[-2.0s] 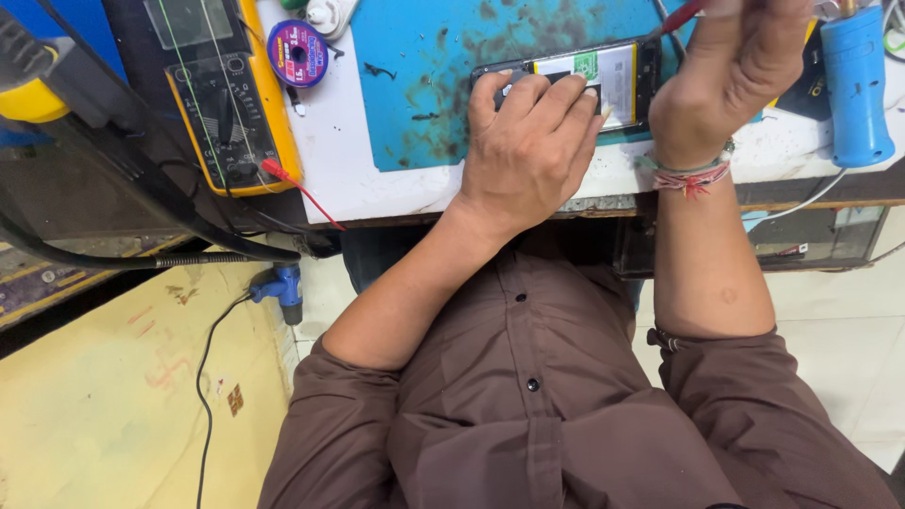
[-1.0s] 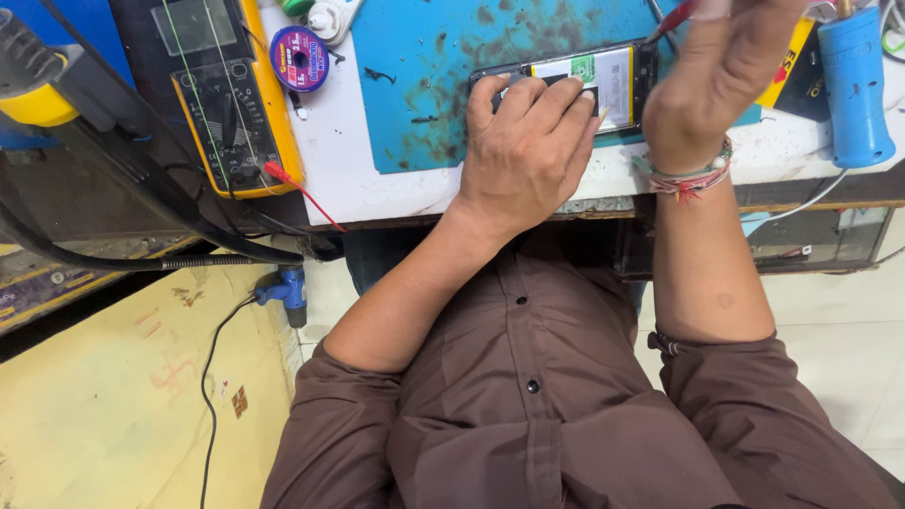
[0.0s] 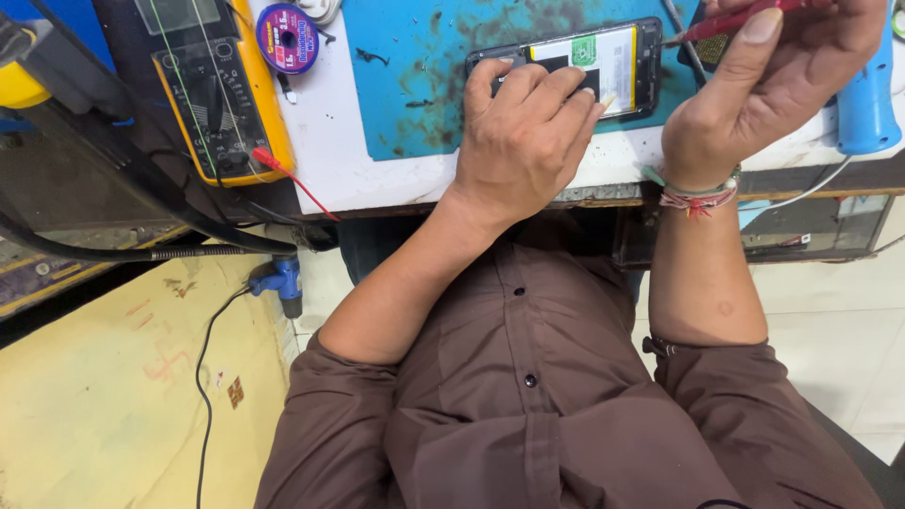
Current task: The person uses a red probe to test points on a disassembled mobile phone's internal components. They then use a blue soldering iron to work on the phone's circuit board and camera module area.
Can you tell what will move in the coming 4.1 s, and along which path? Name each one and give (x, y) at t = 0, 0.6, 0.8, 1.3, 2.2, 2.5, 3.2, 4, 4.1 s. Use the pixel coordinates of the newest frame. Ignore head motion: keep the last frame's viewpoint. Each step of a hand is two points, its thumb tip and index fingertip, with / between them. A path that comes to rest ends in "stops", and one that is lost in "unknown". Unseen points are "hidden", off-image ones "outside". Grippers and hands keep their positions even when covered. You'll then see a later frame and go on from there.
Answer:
red precision screwdriver: (735, 20) (691, 17) (688, 24) (692, 17) (687, 22) (730, 31) (735, 32) (688, 40) (698, 31)
left hand: (593, 110)/(582, 97) (596, 111)/(585, 96) (596, 110)/(585, 94) (598, 113)/(587, 94) (595, 113)/(587, 94) (607, 118)/(597, 81) (605, 114)/(579, 108) (452, 53)/(437, 12) (524, 79)/(507, 36)
right hand: (758, 15)/outside outside (720, 19)/outside outside (719, 17)/outside (768, 23)/outside (761, 34)/outside (720, 18)/outside (733, 19)/outside

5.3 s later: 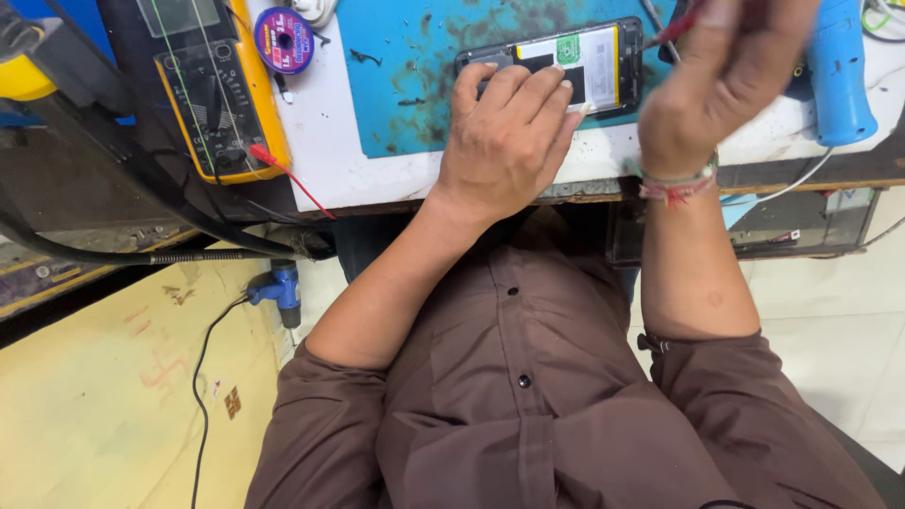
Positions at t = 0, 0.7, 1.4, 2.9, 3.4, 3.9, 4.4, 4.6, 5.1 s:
red precision screwdriver: (683, 24) (730, 43) (694, 45) (683, 38) (690, 36) (720, 87) (704, 90) (678, 102) (697, 79)
left hand: (578, 118)/(568, 83) (576, 117)/(567, 104) (560, 115)/(558, 96) (570, 123)/(556, 90) (569, 127)/(557, 93) (575, 137)/(568, 117) (572, 132)/(561, 109) stops
right hand: (725, 7)/outside (753, 52)/(825, 7) (704, 43)/(720, 13) (708, 36)/outside (705, 36)/outside (745, 93)/(814, 61) (728, 98)/(791, 63) (671, 101)/(701, 91) (726, 75)/(759, 40)

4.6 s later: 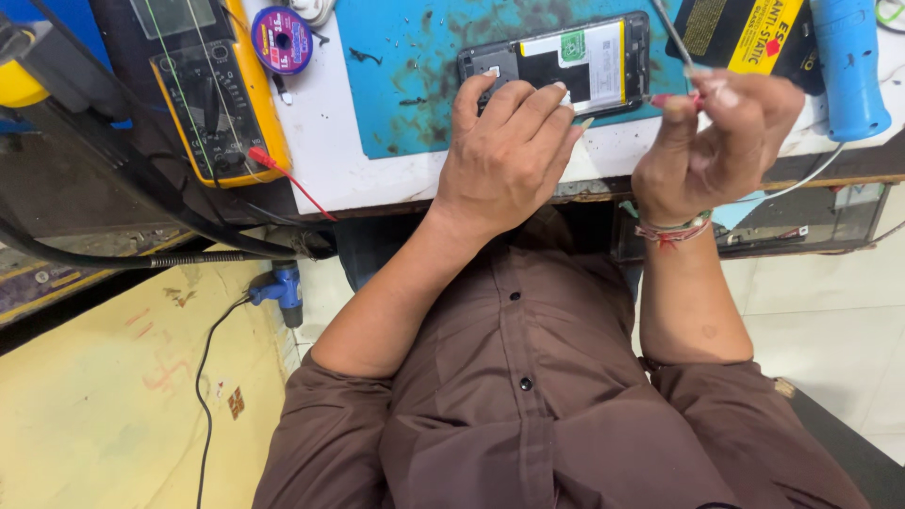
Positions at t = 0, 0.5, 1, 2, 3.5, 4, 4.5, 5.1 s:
red precision screwdriver: (684, 100) (706, 79) (711, 79) (700, 78) (719, 96) (706, 104) (684, 116) (666, 94)
left hand: (578, 132)/(566, 109) (577, 133)/(566, 111) (575, 135)/(566, 112) (573, 133)/(562, 110) (584, 154)/(566, 153) (583, 154)/(566, 150) (584, 154)/(565, 152) (447, 74)/(441, 48)
right hand: (677, 99)/(708, 90) (733, 73)/(767, 37) (729, 64)/(744, 41) (719, 69)/(738, 35) (747, 99)/(819, 64) (718, 109)/(779, 90) (696, 123)/(738, 106) (678, 92)/(697, 65)

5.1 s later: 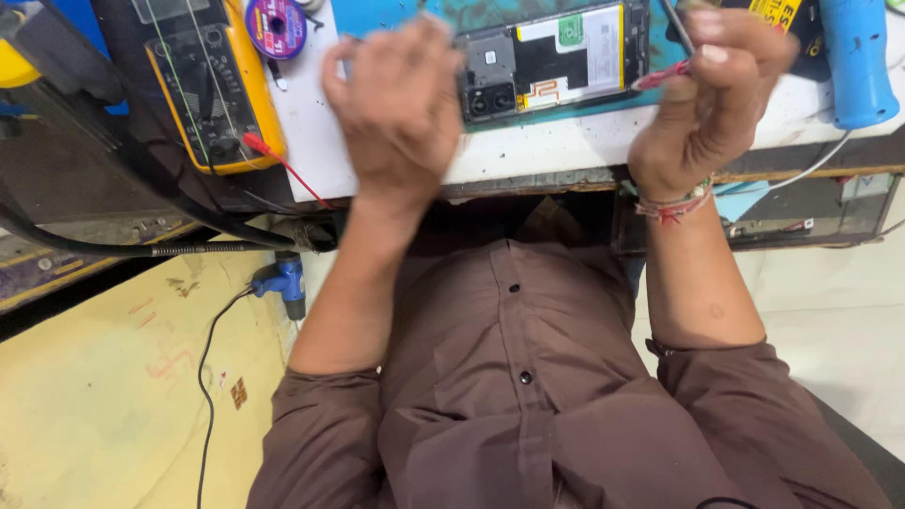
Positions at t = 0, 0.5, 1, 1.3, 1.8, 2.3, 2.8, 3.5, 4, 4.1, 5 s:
red precision screwdriver: (676, 71) (688, 65) (711, 53) (710, 55) (733, 67) (687, 113) outside stops
opened black smartphone: (552, 62) (558, 56) (559, 56) (560, 55) (569, 50) (552, 61) (554, 53) (560, 46) (527, 57) (529, 72) (607, 44)
blue-handled tool with metal tip: (858, 54) (858, 54) (858, 54) (858, 54) (858, 54) (858, 54) (858, 54) (858, 54) (858, 54) (858, 54) outside
left hand: (450, 52)/(445, 24) (583, 117)/(573, 73) (584, 120)/(575, 83) (584, 119)/(576, 84) (590, 123)/(585, 79) (587, 137)/(583, 118) (587, 135)/(583, 107) (586, 137)/(581, 110) (586, 139)/(583, 117) (586, 140)/(584, 117) (578, 122)/(612, 7)
right hand: (687, 74)/(708, 46) (703, 62)/(712, 35) (721, 68)/(739, 28) (710, 76)/(741, 31) (694, 67)/(728, 46) (688, 101)/(762, 56) (663, 77)/(689, 22) (636, 103)/(635, 55) (516, 21)/outside (481, 4)/outside outside

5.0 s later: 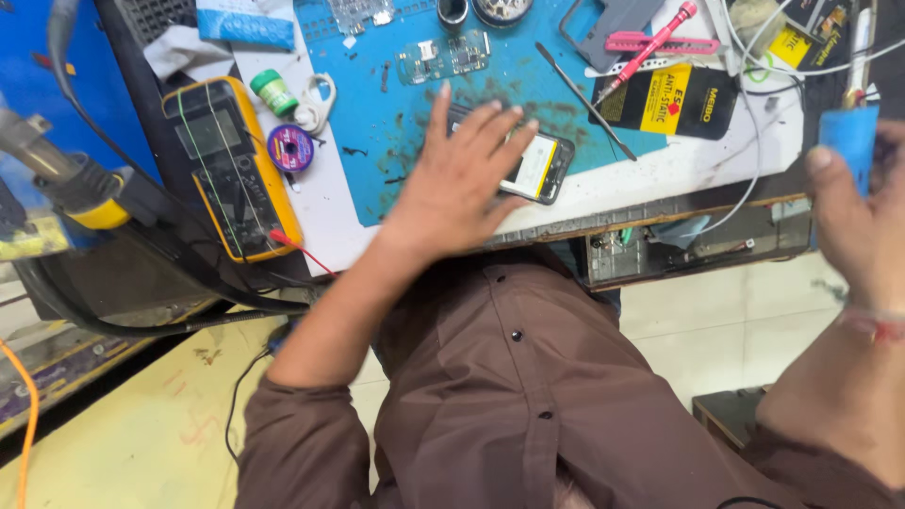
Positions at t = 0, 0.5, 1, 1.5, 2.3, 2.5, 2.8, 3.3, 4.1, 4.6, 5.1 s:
opened black smartphone: (523, 158) (501, 152) (495, 156) stops
blue-handled tool with metal tip: (847, 148) (667, 222) (668, 222) (661, 217) (651, 267) (639, 278) (634, 287) (630, 297) (510, 271) (521, 267) (531, 266)
pink utility knife: (663, 42) (663, 42) (663, 42) (663, 42) (663, 42) (663, 42) (663, 42) (663, 42) (663, 42) (775, 21) (682, 130)
left hand: (524, 203)/(529, 123) (564, 207)/(559, 158) (563, 209)/(561, 158) (562, 209)/(562, 158) (534, 257)/(540, 241) (523, 277)/(520, 264) (514, 291)/(489, 285) (506, 311)/(461, 310) (539, 257)/(527, 211) (550, 266)/(540, 203) (563, 269)/(551, 205)
right hand: (818, 148)/(852, 132) (635, 237)/(670, 204) (654, 235)/(673, 201) (656, 228)/(668, 194) (636, 287)/(646, 245) (630, 300)/(637, 257) (623, 310)/(629, 267) (630, 314)/(626, 277) (681, 67)/(683, 30) (792, 25)/(804, 8) (691, 156)/(689, 124)

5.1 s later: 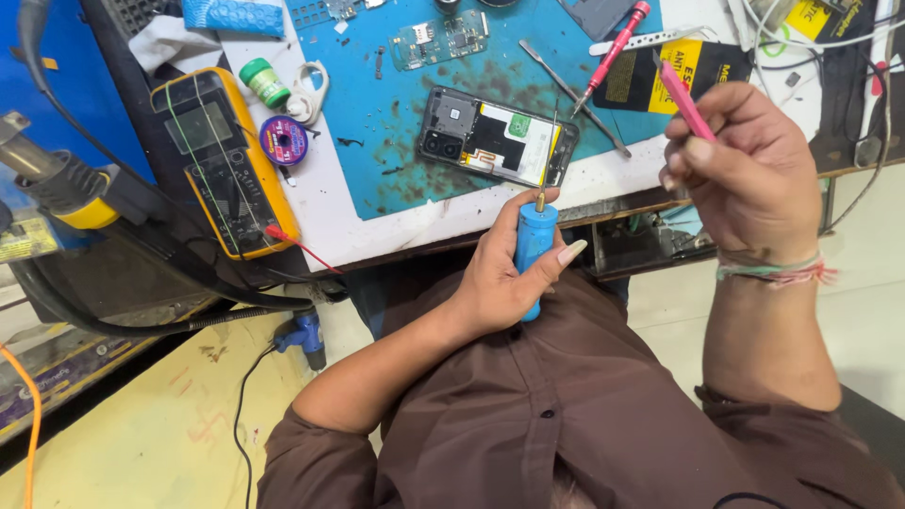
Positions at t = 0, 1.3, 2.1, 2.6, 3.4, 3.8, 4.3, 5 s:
blue-handled tool with metal tip: (534, 254) (551, 257) (583, 295) (554, 257) (677, 208) (676, 201) (657, 186) (631, 173)
pink utility knife: (689, 109) hidden (659, 82) stops
left hand: (567, 257)/(554, 192) (574, 266)/(555, 216) (577, 315)/(608, 262) (581, 280)/(568, 213) (558, 195)/(550, 157) stops
right hand: (699, 136)/(698, 102) (746, 77)/(751, 63) (724, 279)/(753, 257) (759, 250)/(786, 182) (651, 226)/(679, 182) (657, 218)/(678, 178) (646, 198)/(659, 161) (623, 189)/(634, 149)

